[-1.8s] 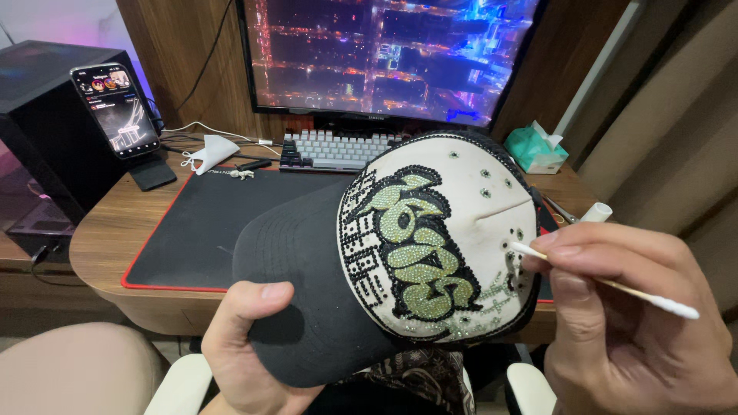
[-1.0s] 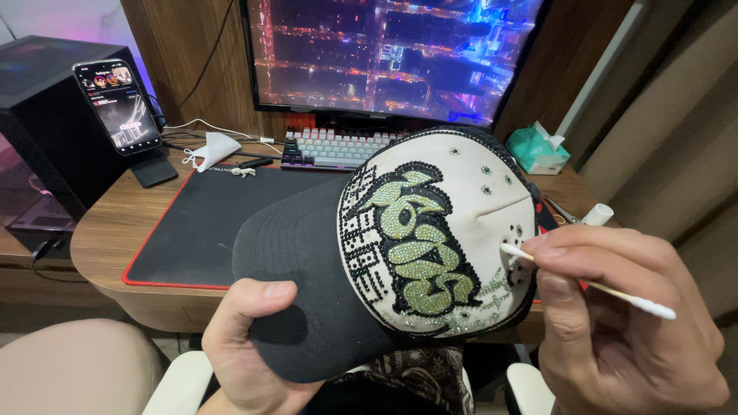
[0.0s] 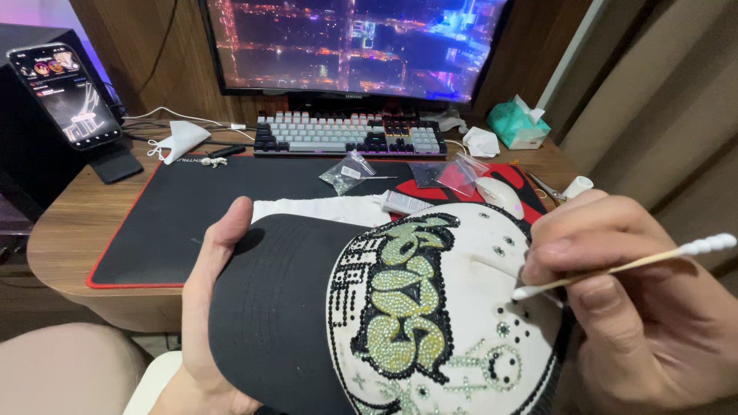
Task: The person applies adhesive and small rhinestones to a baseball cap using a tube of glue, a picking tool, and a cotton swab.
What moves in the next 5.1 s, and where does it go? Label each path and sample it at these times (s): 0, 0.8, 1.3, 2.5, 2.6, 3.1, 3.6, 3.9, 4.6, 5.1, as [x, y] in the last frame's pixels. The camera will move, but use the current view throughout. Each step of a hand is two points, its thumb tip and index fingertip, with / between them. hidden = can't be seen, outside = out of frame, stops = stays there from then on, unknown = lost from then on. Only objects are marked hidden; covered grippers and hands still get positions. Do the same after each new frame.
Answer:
cotton swab: [623, 267] [624, 291] [621, 299] [603, 277] [601, 277] [598, 275] [603, 276] [604, 274] [592, 274] [583, 274]
left hand: [240, 208]/[327, 231] [238, 208]/[340, 237] [239, 208]/[335, 232] [238, 211]/[336, 233] [237, 211]/[328, 226] [240, 209]/[341, 230] [240, 212]/[327, 228] [240, 210]/[334, 231] [240, 212]/[312, 235] [237, 214]/[314, 234]
right hand: [592, 286]/[556, 249] [591, 314]/[557, 286] [584, 321]/[550, 288] [572, 296]/[545, 273] [572, 296]/[545, 273] [573, 295]/[543, 273] [577, 293]/[547, 272] [581, 294]/[551, 272] [566, 292]/[538, 267] [556, 285]/[535, 274]

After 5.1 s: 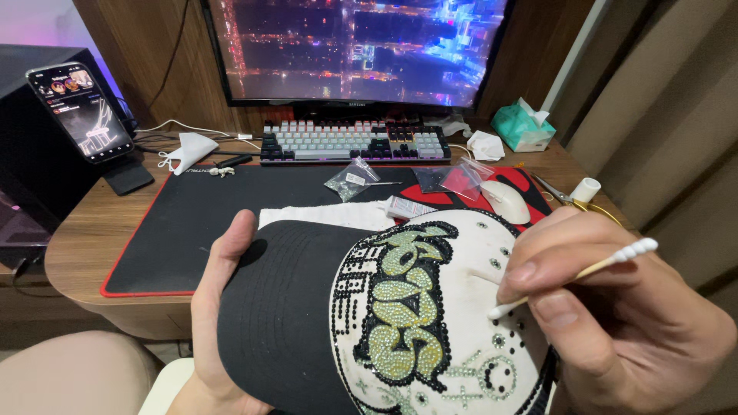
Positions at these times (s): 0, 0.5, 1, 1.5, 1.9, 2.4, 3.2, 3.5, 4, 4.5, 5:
black and white rhinestone baseball cap: [386, 316] [386, 314] [200, 163] [188, 173] [190, 174] [195, 173] [207, 176] [212, 178] [214, 176] [220, 178] [223, 183]
cotton swab: [573, 278] [587, 285] [465, 156] [389, 231] [391, 233] [391, 233] hidden hidden hidden hidden hidden
white rhinestone picker pen with pink ends: hidden hidden [412, 249] [412, 249] [412, 249] [400, 245] [384, 199] [374, 204] [371, 206] [369, 208] [377, 202]
left hand: [241, 223]/[315, 241] [242, 221]/[317, 241] [41, 184]/[96, 176] [36, 187]/[82, 188] [38, 186]/[83, 184] [42, 184]/[89, 188] [58, 185]/[98, 188] [68, 182]/[113, 185] [64, 181]/[121, 181] [75, 183]/[124, 188] [85, 185]/[133, 185]
right hand: [548, 288]/[529, 278] [550, 285]/[533, 278] [446, 159]/[448, 154] [384, 224]/[387, 228] [409, 238]/[410, 240] [419, 262]/[423, 260] [362, 216]/[373, 211] [352, 222]/[354, 228] [352, 224]/[354, 232] [354, 228]/[357, 232] [360, 218]/[361, 222]

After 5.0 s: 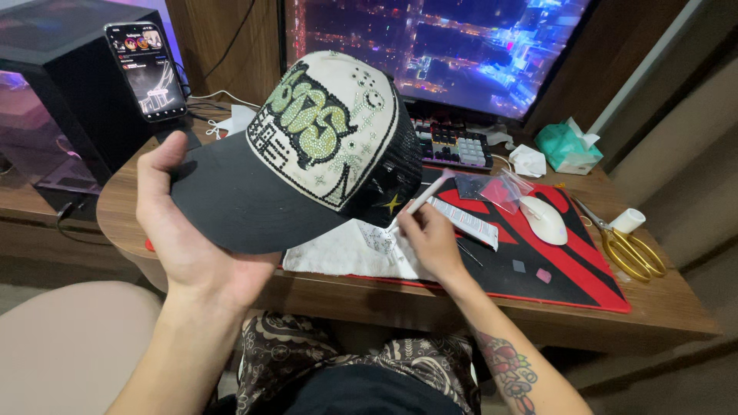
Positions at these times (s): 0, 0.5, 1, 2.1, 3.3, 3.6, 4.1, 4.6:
black and white rhinestone baseball cap: [297, 156] [387, 214] [403, 232] [402, 232] [405, 233] stops
white rhinestone picker pen with pink ends: [420, 199] [668, 194] [696, 227] [688, 228] [686, 232] [685, 234] [685, 249] [685, 249]
left hand: [180, 138]/[219, 145] [293, 208]/[325, 187] [296, 245]/[329, 216] [299, 246]/[336, 214] [301, 244]/[338, 215] stops
right hand: [400, 213]/[399, 217] [611, 180]/[589, 193] [618, 204]/[598, 215] [614, 207]/[598, 216] [613, 211]/[597, 217] [612, 211]/[597, 217] [605, 217]/[597, 222] [606, 218]/[598, 223]

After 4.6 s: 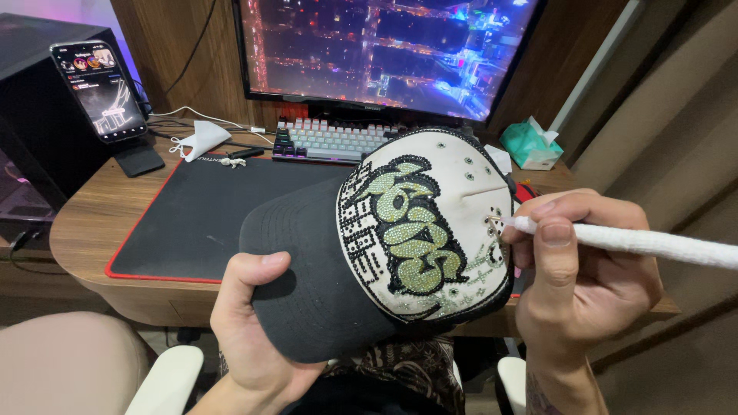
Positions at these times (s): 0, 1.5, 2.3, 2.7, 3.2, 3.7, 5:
black and white rhinestone baseball cap: [381, 242] [383, 244] [383, 244] [384, 244] [384, 244] [384, 244] [210, 206]
white rhinestone picker pen with pink ends: [627, 240] [626, 237] [626, 240] [626, 241] [626, 243] [625, 243] [461, 202]
left hand: [275, 259]/[309, 231] [277, 255]/[319, 230] [275, 256]/[314, 224] [277, 256]/[315, 228] [277, 254]/[318, 227] [277, 256]/[315, 225] [148, 221]/[160, 230]
right hand: [559, 215]/[553, 220] [569, 214]/[563, 219] [563, 216]/[560, 223] [562, 214]/[559, 223] [568, 217]/[563, 226] [566, 218]/[562, 225] [427, 219]/[426, 216]

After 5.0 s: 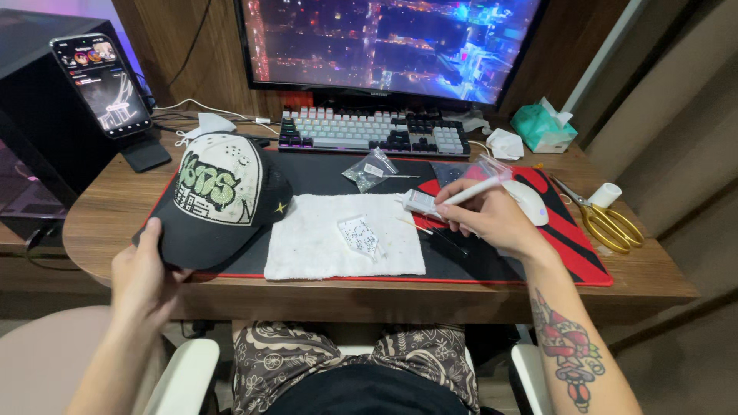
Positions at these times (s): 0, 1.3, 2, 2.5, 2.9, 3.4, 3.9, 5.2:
white rhinestone picker pen with pink ends: [473, 191] [561, 267] [656, 180] [735, 165] outside outside [669, 258] [620, 271]
small pink wax square: hidden hidden [570, 249] [570, 249] [569, 226] [568, 185] [505, 211] [485, 209]
left hand: [156, 218]/[167, 227] [469, 344]/[473, 307] [552, 164]/[552, 166] [527, 212]/[531, 227] [526, 263]/[529, 249] [556, 183]/[555, 176] [510, 218]/[515, 210] [469, 215]/[483, 220]
right hand: [438, 210]/[436, 206] [544, 301]/[519, 303] [596, 178]/[586, 166] [692, 158]/[665, 156] outside/[719, 162] [662, 169]/[667, 153] [564, 227]/[565, 217] [525, 233]/[529, 220]

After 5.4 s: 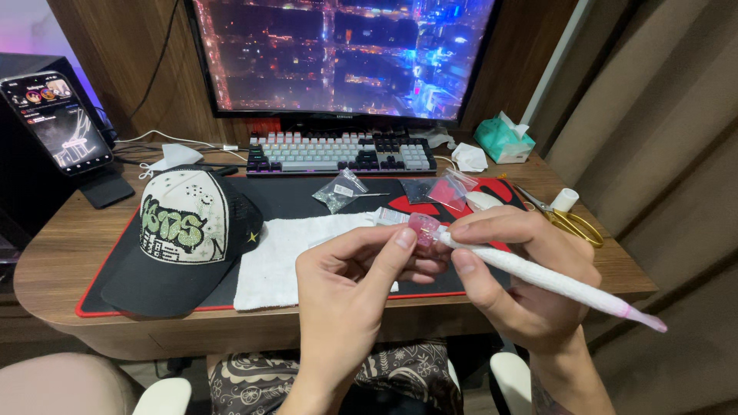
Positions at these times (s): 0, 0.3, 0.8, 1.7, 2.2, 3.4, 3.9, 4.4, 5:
white rhinestone picker pen with pink ends: [544, 278] [543, 280] [514, 302] [499, 300] [517, 257] [471, 300] [499, 236] [473, 235] [540, 187]
small pink wax square: [423, 229] [425, 229] [422, 224] [415, 215] [416, 216] [404, 211] [427, 235] [441, 246] hidden
left hand: [411, 236]/[424, 234] [413, 237]/[426, 230] [411, 239]/[419, 227] [403, 233]/[408, 220] [402, 227]/[410, 221] [393, 226]/[401, 224] [411, 244]/[425, 253] [425, 259]/[440, 254] [432, 258]/[434, 264]
right hand: [461, 246]/[465, 233] [460, 245]/[465, 234] [439, 253]/[443, 243] [429, 245]/[431, 239] [442, 238]/[444, 225] [420, 255]/[424, 244] [478, 235]/[462, 231] [475, 233]/[460, 235] [572, 177]/[563, 179]

